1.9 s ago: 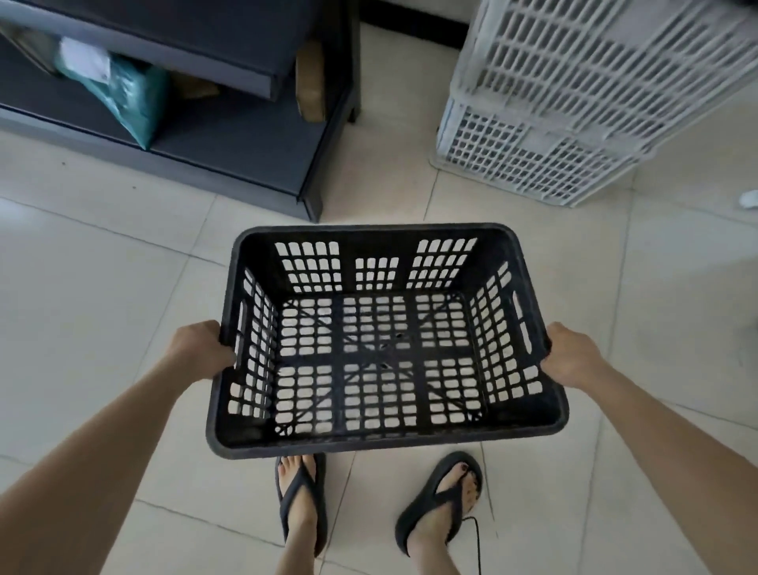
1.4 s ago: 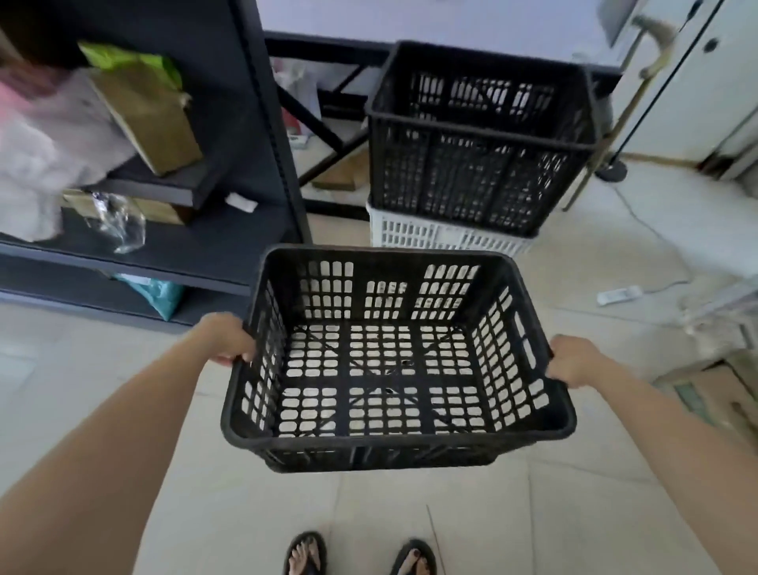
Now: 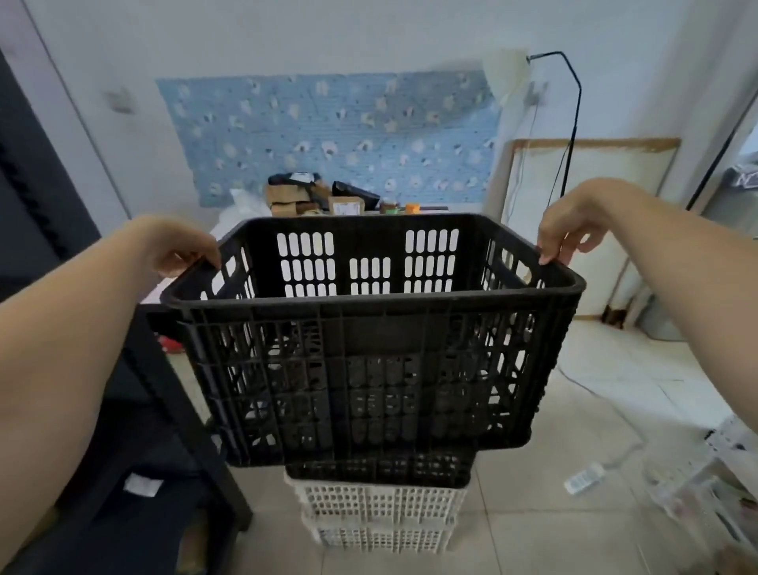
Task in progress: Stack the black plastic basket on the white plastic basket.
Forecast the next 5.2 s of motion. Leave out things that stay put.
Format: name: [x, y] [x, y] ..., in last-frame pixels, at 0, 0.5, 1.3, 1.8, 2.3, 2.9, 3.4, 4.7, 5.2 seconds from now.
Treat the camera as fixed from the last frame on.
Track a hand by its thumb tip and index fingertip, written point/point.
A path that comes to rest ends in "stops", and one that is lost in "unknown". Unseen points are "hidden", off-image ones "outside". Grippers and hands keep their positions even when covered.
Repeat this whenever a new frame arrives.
black plastic basket: [374, 334] [390, 315] [383, 330] [395, 335] [382, 330] [382, 329] [386, 335] stops
left hand: [211, 271]/[203, 276] [280, 240]/[257, 249] [264, 271]/[246, 277] [263, 273]/[246, 280] [262, 272]/[247, 281] [262, 269]/[249, 285] [256, 414]/[255, 381] [309, 486]/[293, 462] [310, 490]/[300, 469]
right hand: [547, 263]/[542, 260] [530, 262]/[527, 263] [509, 297]/[502, 299] [512, 298]/[508, 298] [490, 279]/[497, 290] [493, 272]/[504, 288] [498, 439]/[502, 396] [445, 487]/[448, 464] [454, 472]/[467, 456]

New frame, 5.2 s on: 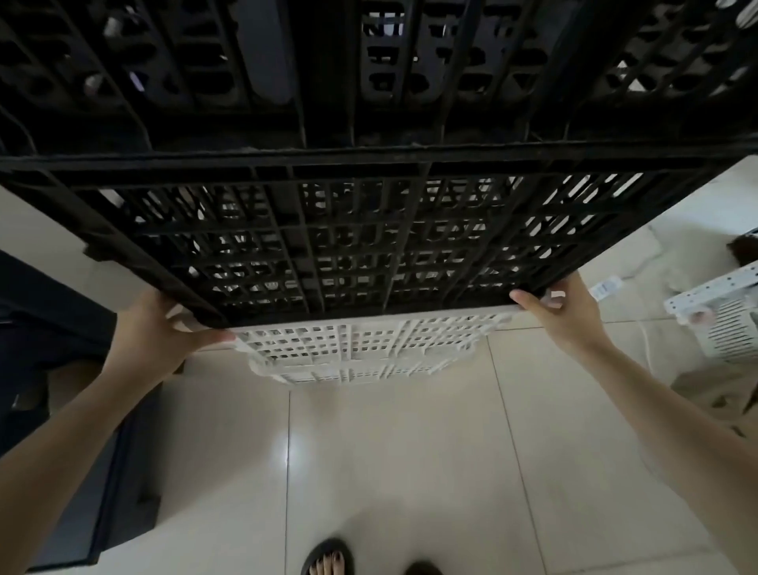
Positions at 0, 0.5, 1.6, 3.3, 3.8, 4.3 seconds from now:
left hand: [236, 338]/[210, 303] [226, 322]/[210, 303] [199, 280]/[182, 255] [275, 384]/[239, 339] [274, 365]/[228, 325] [212, 315]/[185, 275]
right hand: [512, 294]/[537, 266] [506, 301]/[532, 281] [503, 303]/[538, 275] [432, 379]/[460, 356] [440, 358]/[475, 336] [506, 327]/[515, 314]

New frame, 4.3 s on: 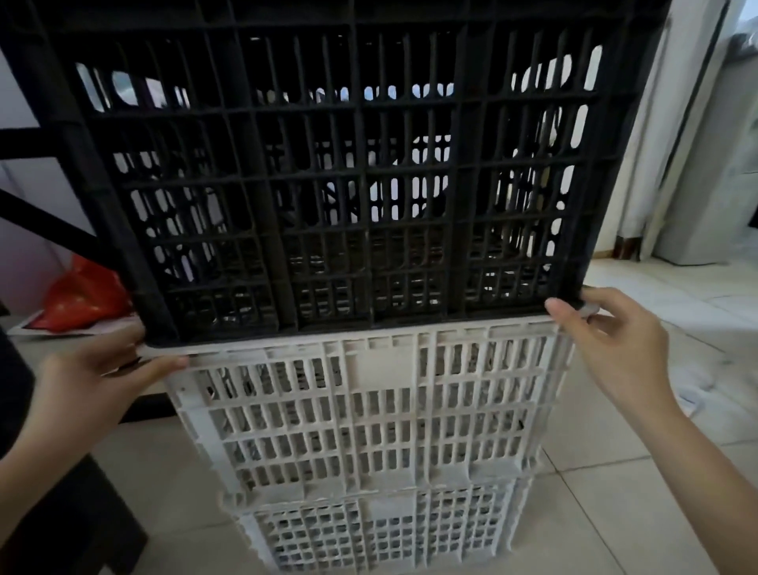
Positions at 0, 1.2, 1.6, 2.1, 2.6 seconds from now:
left hand: [187, 365]/[170, 325] outside outside [153, 12]/[105, 62] [189, 44]/[145, 75]
right hand: [553, 301]/[559, 295] outside outside [531, 11]/outside [508, 45]/[562, 36]

